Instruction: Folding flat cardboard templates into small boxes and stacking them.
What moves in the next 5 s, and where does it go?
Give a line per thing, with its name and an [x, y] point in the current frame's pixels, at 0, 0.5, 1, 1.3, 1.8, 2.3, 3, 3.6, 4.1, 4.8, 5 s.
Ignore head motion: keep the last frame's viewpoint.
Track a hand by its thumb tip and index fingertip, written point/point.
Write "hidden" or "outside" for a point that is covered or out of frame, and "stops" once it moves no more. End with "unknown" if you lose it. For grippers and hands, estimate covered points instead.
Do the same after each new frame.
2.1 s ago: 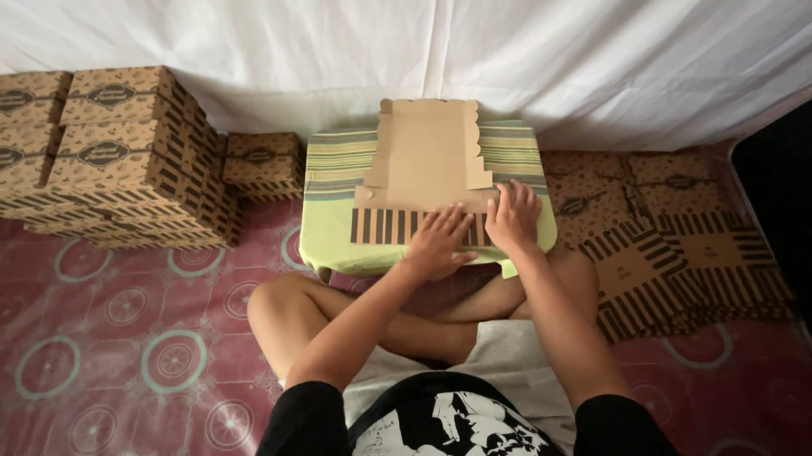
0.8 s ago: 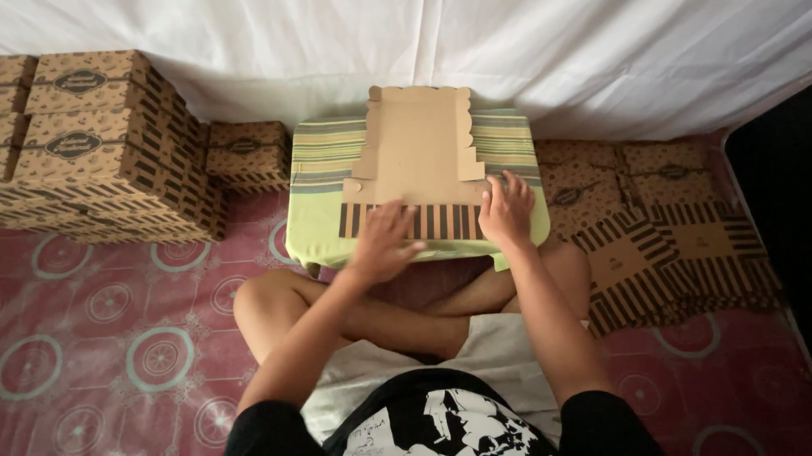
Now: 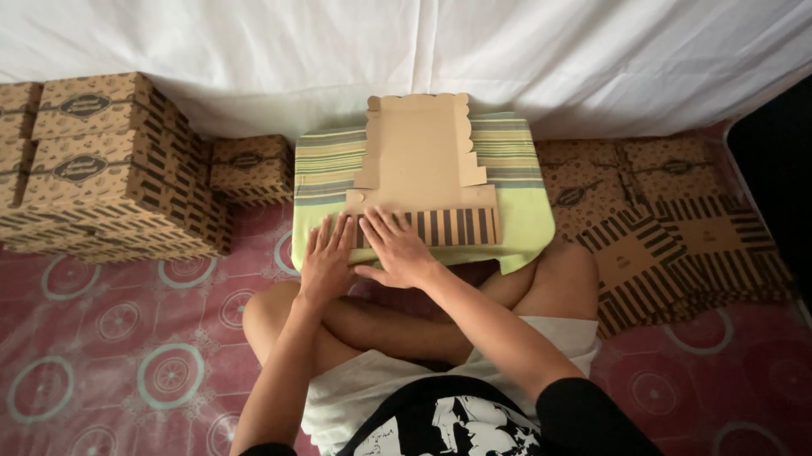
left hand: [363, 275]/[350, 220] [366, 271]/[349, 221] [359, 273]/[349, 222] [368, 272]/[349, 220] [498, 272]/[488, 217] [456, 254]/[441, 215] [488, 266]/[471, 219] [410, 251]/[385, 213] [383, 255]/[364, 214] [372, 260]/[363, 217] [372, 257]/[362, 217]
right hand: [356, 273]/[361, 222] [469, 252]/[505, 219] [343, 280]/[357, 226] [407, 260]/[433, 216] [475, 244]/[487, 213] [468, 261]/[487, 216] [469, 255]/[489, 216] [468, 257]/[488, 216] [348, 250]/[361, 192] [435, 248]/[465, 209] [463, 242]/[507, 216]

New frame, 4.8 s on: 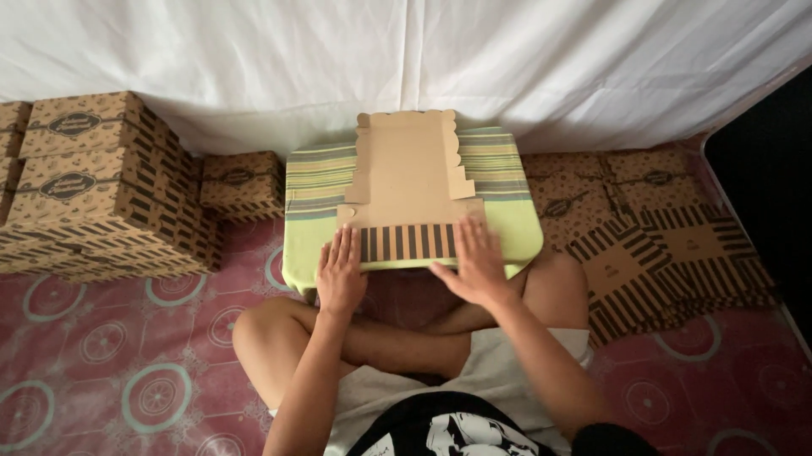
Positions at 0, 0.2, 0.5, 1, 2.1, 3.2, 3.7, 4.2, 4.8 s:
left hand: [365, 273]/[355, 231] [365, 270]/[355, 230] [362, 267]/[353, 230] [377, 283]/[354, 230] [378, 272]/[344, 235] [379, 270]/[343, 234] [493, 286]/[472, 232] [407, 263]/[381, 226] [377, 267]/[356, 226]
right hand: [427, 261]/[457, 221] [455, 255]/[499, 227] [345, 267]/[361, 216] [448, 272]/[479, 227] [445, 277]/[474, 226] [455, 261]/[489, 222] [469, 268]/[479, 221] [457, 266]/[478, 223] [460, 256]/[479, 221]

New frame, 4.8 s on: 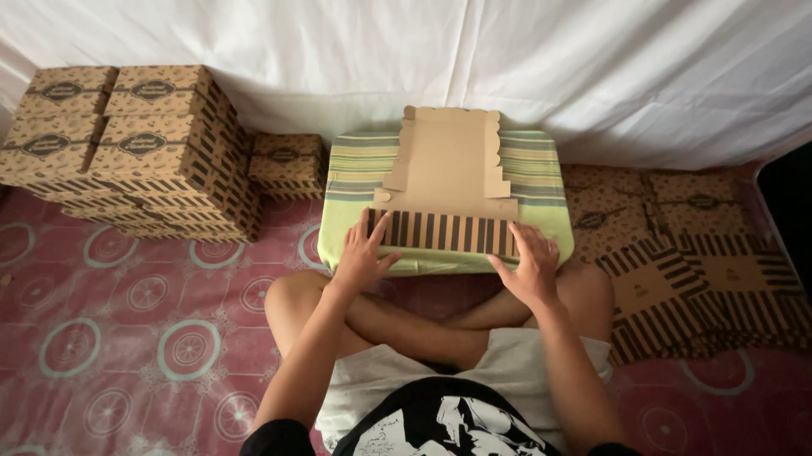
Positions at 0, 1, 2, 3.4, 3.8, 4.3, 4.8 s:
left hand: [403, 255]/[388, 212] [406, 198]/[389, 194] [476, 220]/[466, 187] [440, 222]/[431, 186] [409, 206]/[395, 177] stops
right hand: [487, 256]/[510, 223] [516, 196]/[539, 188] [479, 204]/[492, 180] [477, 210]/[491, 181] [472, 204]/[490, 180] [403, 215]/[420, 183] [497, 215]/[530, 196]

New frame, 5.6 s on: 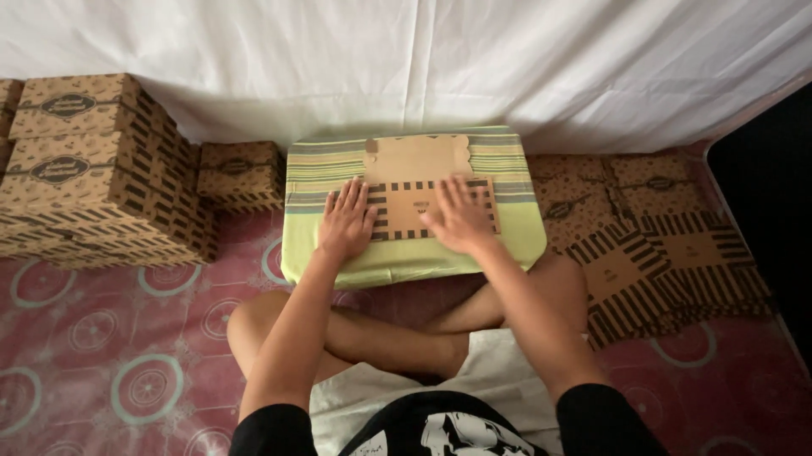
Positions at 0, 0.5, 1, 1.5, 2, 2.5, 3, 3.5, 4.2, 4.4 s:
left hand: [375, 210]/[364, 185] [381, 209]/[361, 183] [473, 219]/[461, 190] [383, 216]/[367, 187] [482, 221]/[470, 192] [385, 214]/[370, 187] [368, 210]/[349, 187] stops
right hand: [420, 211]/[437, 182] [473, 207]/[493, 181] [476, 208]/[485, 184] [474, 209]/[483, 184] [476, 216]/[483, 182] [472, 208]/[481, 184] [462, 205]/[483, 179] [364, 220]/[374, 189] [470, 202]/[502, 188] [418, 191]/[451, 162]

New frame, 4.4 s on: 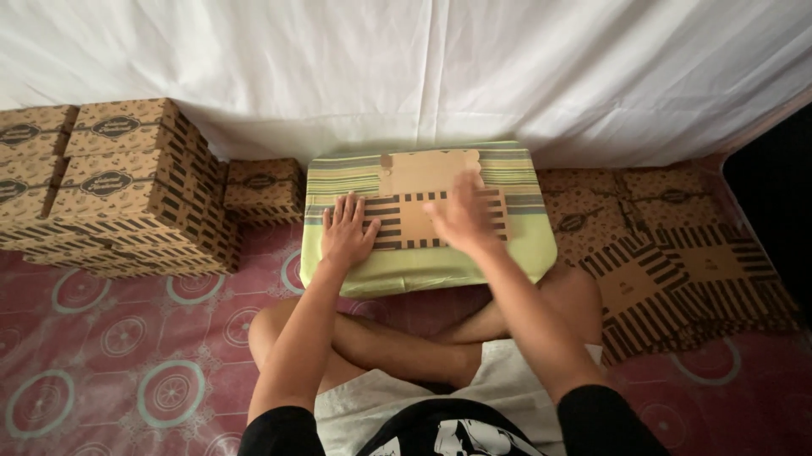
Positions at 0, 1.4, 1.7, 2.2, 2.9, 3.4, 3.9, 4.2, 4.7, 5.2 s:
brown printed cardboard box template: [433, 201] [435, 200] [433, 201] [434, 199] [434, 197] [436, 199] [436, 199] [433, 200] [446, 246] [430, 242]
left hand: [379, 222]/[360, 199] [464, 224]/[456, 198] [410, 219]/[399, 196] [397, 216]/[377, 194] [392, 215]/[377, 193] [393, 213]/[371, 194] [388, 219]/[369, 195] [382, 252]/[377, 246] [386, 240]/[389, 234] [374, 238]/[368, 226]
right hand: [425, 201]/[458, 174] [476, 220]/[493, 194] [474, 220]/[492, 196] [473, 219]/[493, 193] [415, 223]/[425, 194] [467, 221]/[489, 194] [484, 219]/[513, 201] [483, 223]/[517, 191] [431, 324]/[420, 312] [509, 261]/[540, 241]

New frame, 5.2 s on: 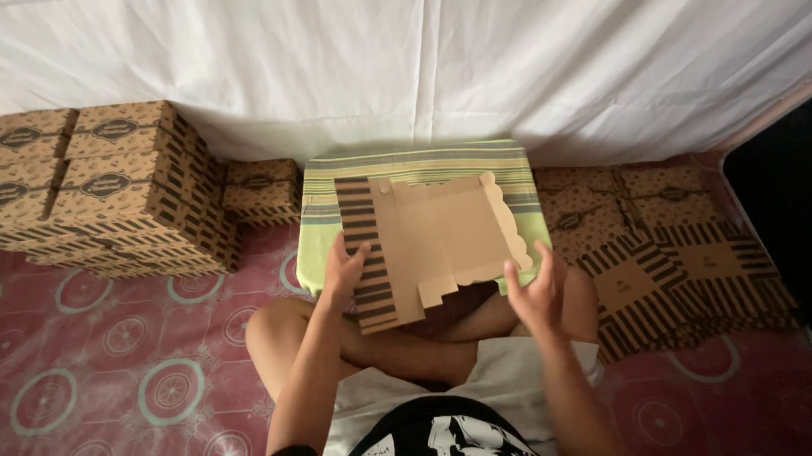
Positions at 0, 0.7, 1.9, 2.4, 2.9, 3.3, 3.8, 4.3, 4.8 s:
brown printed cardboard box template: [425, 246] [425, 230] [419, 235] stops
left hand: [369, 243]/[362, 230] [395, 219]/[381, 209] [420, 235]/[404, 207] [421, 234]/[405, 205] [419, 234]/[404, 206] [421, 234]/[402, 206] [420, 235]/[403, 206] [419, 233]/[402, 206] [414, 231]/[402, 207]
right hand: [504, 265]/[534, 244] [451, 225]/[451, 207] [412, 197]/[441, 174] [441, 291]/[473, 257] [414, 209]/[445, 184] [422, 239]/[451, 209] [432, 267]/[462, 236] [414, 196]/[442, 173] [430, 268]/[460, 236]

